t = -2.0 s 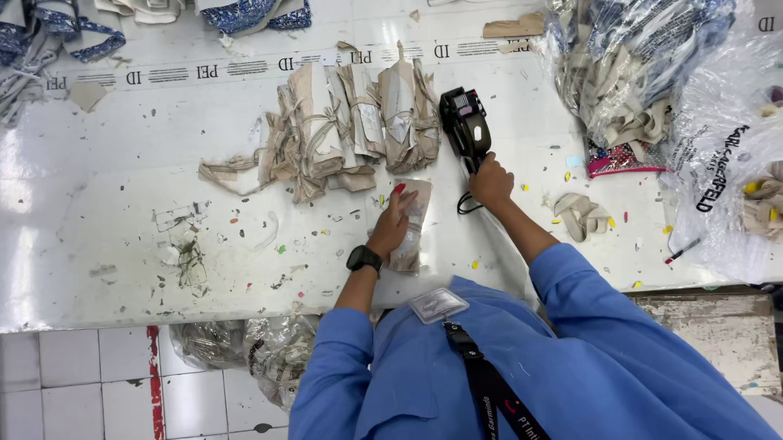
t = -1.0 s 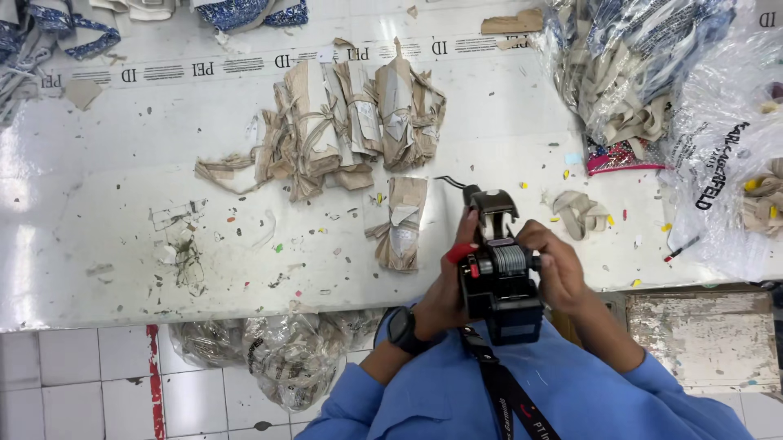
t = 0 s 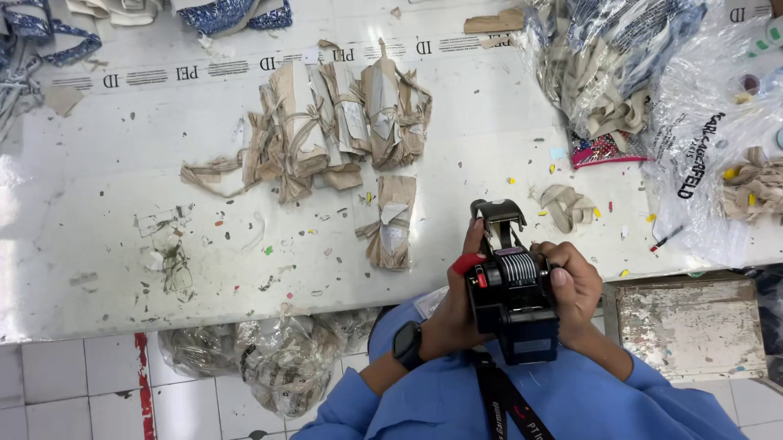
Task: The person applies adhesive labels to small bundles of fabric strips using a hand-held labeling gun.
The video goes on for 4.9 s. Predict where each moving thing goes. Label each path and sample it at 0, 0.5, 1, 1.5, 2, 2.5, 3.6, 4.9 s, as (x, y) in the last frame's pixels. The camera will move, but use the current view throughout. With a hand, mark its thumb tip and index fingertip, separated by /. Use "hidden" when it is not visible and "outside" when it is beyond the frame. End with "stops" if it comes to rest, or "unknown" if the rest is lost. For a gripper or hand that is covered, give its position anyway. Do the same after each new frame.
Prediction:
black labeling gun: (510, 279) (489, 272) (499, 287) (499, 274) (493, 274) (493, 271) (486, 266) (493, 267)
left hand: (520, 327)/(484, 261) (498, 311)/(462, 255) (505, 310)/(473, 264) (505, 301)/(469, 255) (489, 302)/(474, 241) (490, 308)/(469, 251) (480, 278)/(469, 244) (493, 283)/(475, 246)
right hand: (557, 268)/(544, 283) (541, 267)/(522, 270) (582, 330)/(548, 280) (551, 288)/(541, 263) (535, 284)/(539, 264) (542, 288)/(526, 265) (535, 277)/(522, 268) (557, 256)/(542, 287)

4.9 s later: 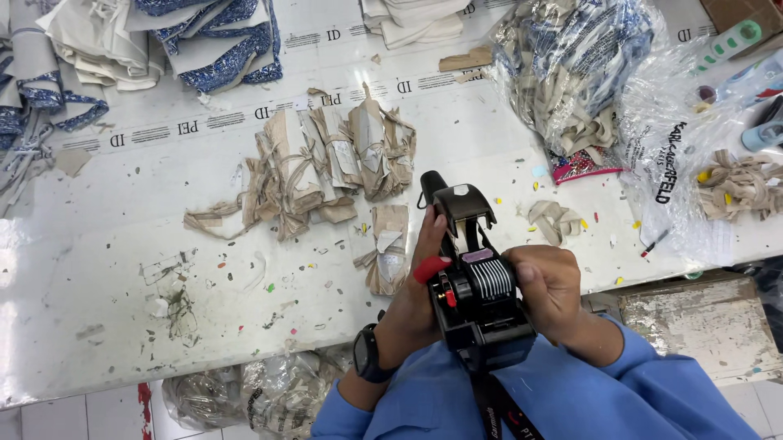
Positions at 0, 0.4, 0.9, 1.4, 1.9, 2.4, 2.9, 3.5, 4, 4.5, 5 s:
black labeling gun: (478, 279) (480, 283) (477, 278) (477, 280) (480, 285) (494, 284) (495, 287) (486, 283) (480, 275) (481, 282) (486, 282)
left hand: (479, 293)/(458, 260) (480, 295)/(456, 262) (483, 296)/(454, 261) (484, 297)/(451, 265) (486, 301)/(454, 266) (503, 311)/(471, 266) (502, 313)/(471, 269) (492, 312)/(461, 264) (489, 304)/(455, 262) stops
right hand: (534, 263)/(526, 294) (520, 284)/(508, 283) (526, 267)/(516, 286) (526, 270)/(507, 281) (533, 293)/(512, 272) (548, 293)/(527, 278) (553, 284)/(519, 290) (529, 289)/(512, 283) (520, 270)/(510, 282) (522, 289)/(505, 277) (535, 274)/(517, 287)

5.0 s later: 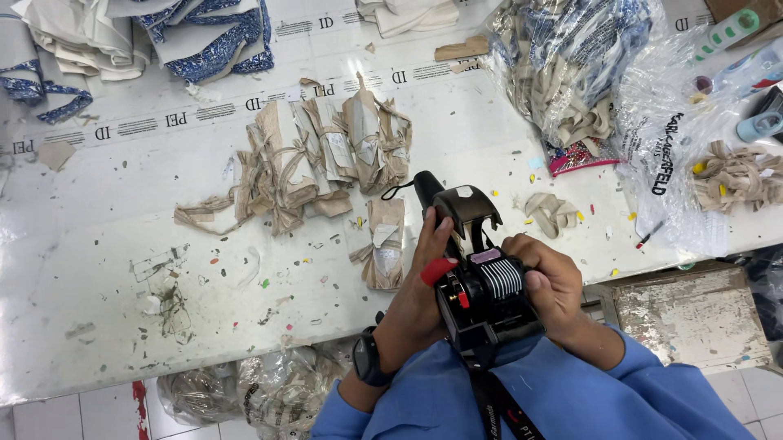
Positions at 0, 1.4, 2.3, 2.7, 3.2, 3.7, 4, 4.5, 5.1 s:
black labeling gun: (485, 277) (472, 266) (431, 258) (455, 289) (471, 281) (458, 264) (461, 243) (480, 233) (476, 235)
tied beige fabric bundle with paper tag: (384, 244) (384, 244) (384, 244) (384, 244) (384, 244) (384, 244) (384, 244) (380, 245) (347, 263)
left hand: (490, 300)/(461, 260) (484, 299)/(446, 254) (395, 263)/(402, 221) (428, 295)/(443, 233) (444, 270)/(449, 226) (430, 260)/(428, 223) (415, 232)/(414, 217) (392, 269)/(379, 255) (384, 276)/(372, 265)
right hand: (535, 269)/(516, 282) (513, 264)/(496, 261) (487, 300)/(457, 258) (469, 270)/(464, 267) (490, 267)/(483, 256) (499, 241)/(467, 220) (456, 284)/(465, 262) (469, 266)/(492, 257) (466, 267)/(489, 257)

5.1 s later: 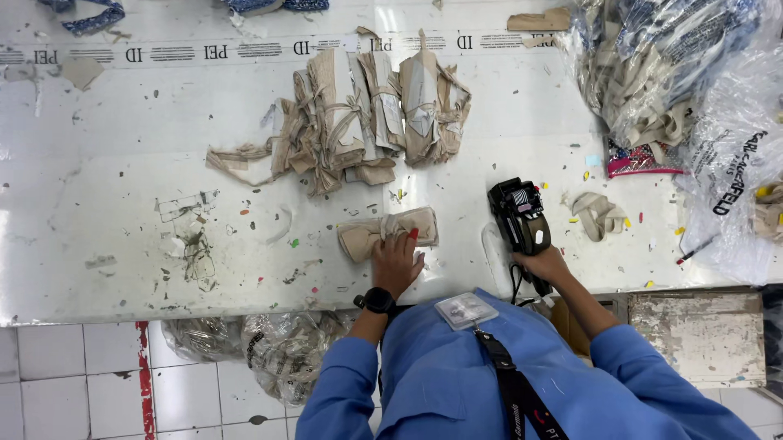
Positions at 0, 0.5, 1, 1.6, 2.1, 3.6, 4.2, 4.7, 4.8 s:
black labeling gun: (521, 224) (467, 238) (493, 243) (475, 244) (472, 244) (500, 213) (503, 207) (492, 225) (483, 222)
tied beige fabric bundle with paper tag: (387, 233) (382, 227) (386, 232) (387, 231) (387, 232) (266, 231) stops
tied beige fabric bundle: (421, 106) (421, 106) (421, 106) (421, 106) (421, 106) (425, 85) (414, 196) (401, 218) (402, 219)
left hand: (422, 252)/(411, 239) (408, 228)/(398, 235) (435, 249)/(415, 214) (402, 226)/(399, 228) (402, 225)/(399, 228) (433, 120)/(414, 97) (404, 225)/(387, 207) (414, 220)/(412, 214) (403, 214)/(404, 210)
right hand: (507, 256)/(529, 249) (472, 269)/(487, 253) (507, 275)/(519, 271) (493, 274)/(503, 268) (495, 272)/(510, 267) (495, 238)/(513, 241) (498, 235)/(516, 238) (501, 257)/(521, 257) (494, 253)/(512, 253)

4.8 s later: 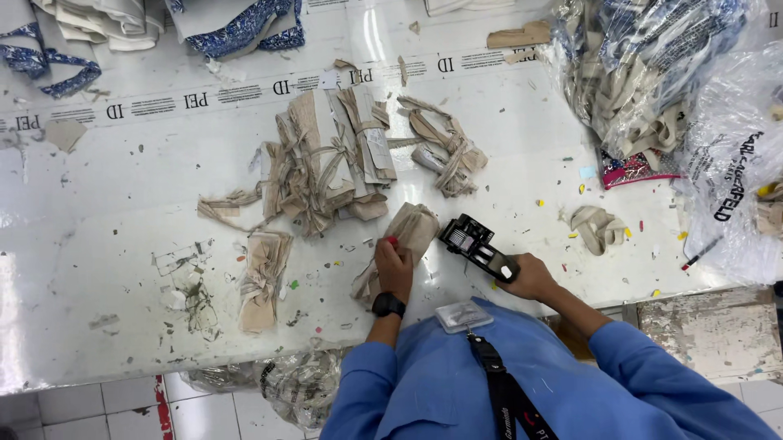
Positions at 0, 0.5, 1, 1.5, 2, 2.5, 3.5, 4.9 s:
black labeling gun: (480, 249) (487, 247) (458, 235) (493, 229) (493, 231) (520, 228) (538, 233) (491, 284)
tied beige fabric bundle: (398, 252) (396, 250) (391, 253) (264, 269) (256, 289) stops
thin beige fabric strip bundle: (451, 138) (451, 138) (451, 138) (451, 138) (451, 138) (447, 138) (410, 260) (407, 267)
left hand: (398, 250)/(397, 246) (413, 247)/(404, 227) (414, 250)/(412, 248) (283, 283)/(247, 290) (324, 171)/(291, 161) (434, 141)/(440, 128) (430, 268)/(430, 270) (440, 286)/(441, 276)
right hand: (493, 283)/(511, 281) (498, 277)/(511, 271) (482, 260)/(493, 252) (506, 261)/(523, 261) (505, 261)/(522, 261) (521, 254)/(542, 262) (447, 264)/(443, 258) (517, 308)/(514, 286)

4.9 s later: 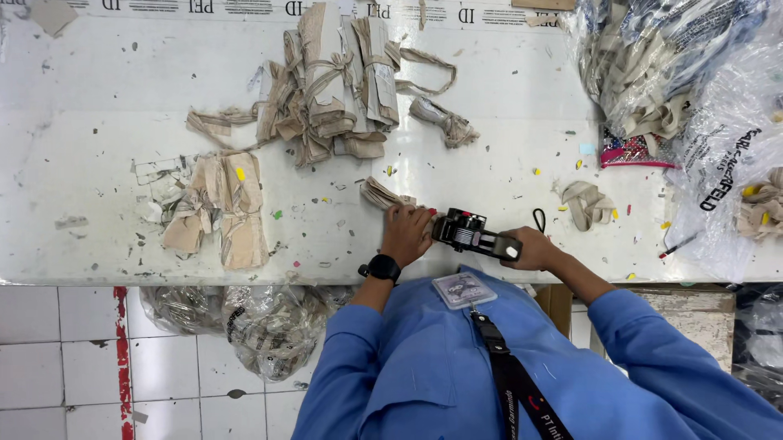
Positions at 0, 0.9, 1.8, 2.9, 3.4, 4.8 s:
black labeling gun: (476, 237) (498, 227) (498, 230) (502, 222) (522, 190) (522, 190)
thin beige fabric strip bundle: (395, 205) (272, 182) stops
folded beige fabric bundle with loose tie: (274, 103) (274, 103) (274, 103) (248, 96) (392, 139) (441, 190)
white and beige tied fabric bundle: hidden hidden (299, 72) (319, 100) stops
left hand: (426, 230)/(428, 218) (335, 119)/(303, 94) (284, 85)/(281, 81) (237, 79)/(244, 86) (397, 172)/(388, 128) (456, 224)/(453, 191)
right hand: (498, 262)/(499, 242) (513, 257)/(523, 246) (516, 256)/(517, 238) (517, 251)/(523, 238) (455, 182)/(465, 154) (462, 206)/(459, 192)

